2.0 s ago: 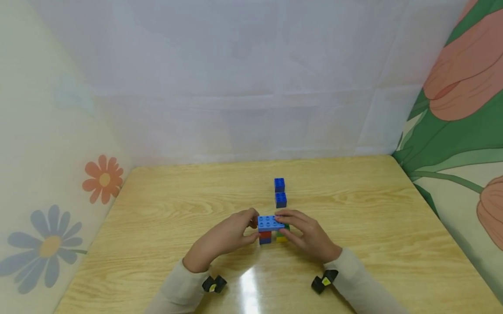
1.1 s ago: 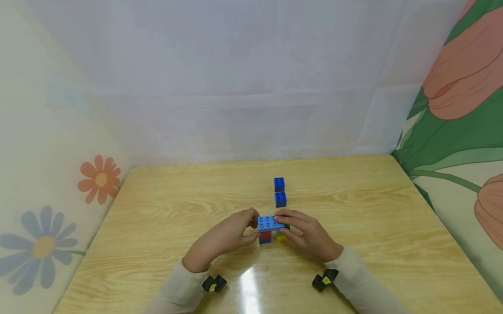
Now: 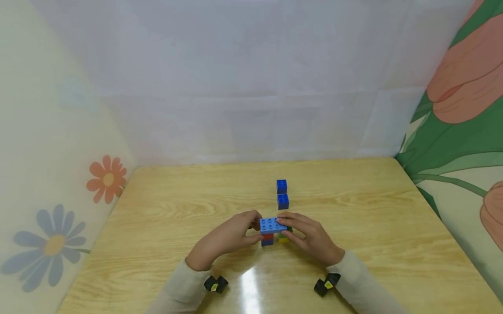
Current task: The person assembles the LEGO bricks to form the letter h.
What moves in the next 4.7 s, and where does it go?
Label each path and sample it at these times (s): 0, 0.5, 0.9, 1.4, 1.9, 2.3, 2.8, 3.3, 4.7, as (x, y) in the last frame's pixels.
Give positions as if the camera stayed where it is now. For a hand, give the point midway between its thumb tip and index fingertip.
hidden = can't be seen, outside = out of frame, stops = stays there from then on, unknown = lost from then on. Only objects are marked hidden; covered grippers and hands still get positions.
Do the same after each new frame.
right hand: (263, 226) (263, 226) (264, 225) (276, 213) (281, 197) (273, 195) (270, 198) stops

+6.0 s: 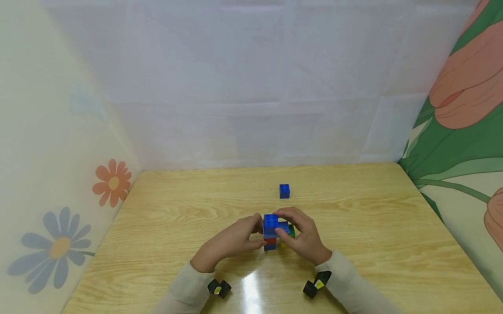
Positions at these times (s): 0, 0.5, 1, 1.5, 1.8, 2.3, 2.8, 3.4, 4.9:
right hand: (259, 220) (258, 221) (256, 220) (256, 221) (257, 221) (256, 222) (257, 222) (257, 222) (280, 197)

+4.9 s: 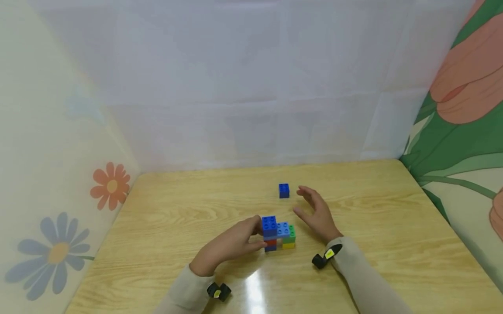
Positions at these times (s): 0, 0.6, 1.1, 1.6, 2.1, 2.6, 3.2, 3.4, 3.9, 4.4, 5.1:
dark blue square LEGO brick: (284, 190) (284, 190) (284, 190) (285, 192) (285, 194) (287, 191) (280, 191) (277, 196) (272, 213) (272, 216) (271, 218)
right hand: (280, 197) (275, 187) (269, 188) (271, 188) (272, 189) (275, 189) (270, 190) (266, 194) (258, 208) (258, 212) (257, 214)

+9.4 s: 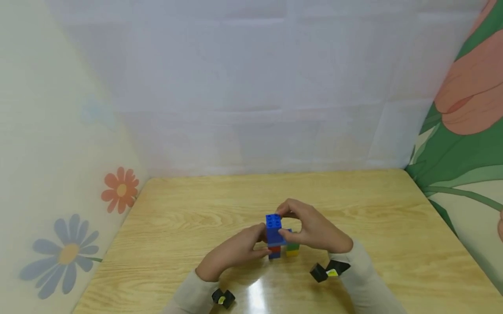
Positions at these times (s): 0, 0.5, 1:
right hand: (261, 222) (267, 221) (279, 238)

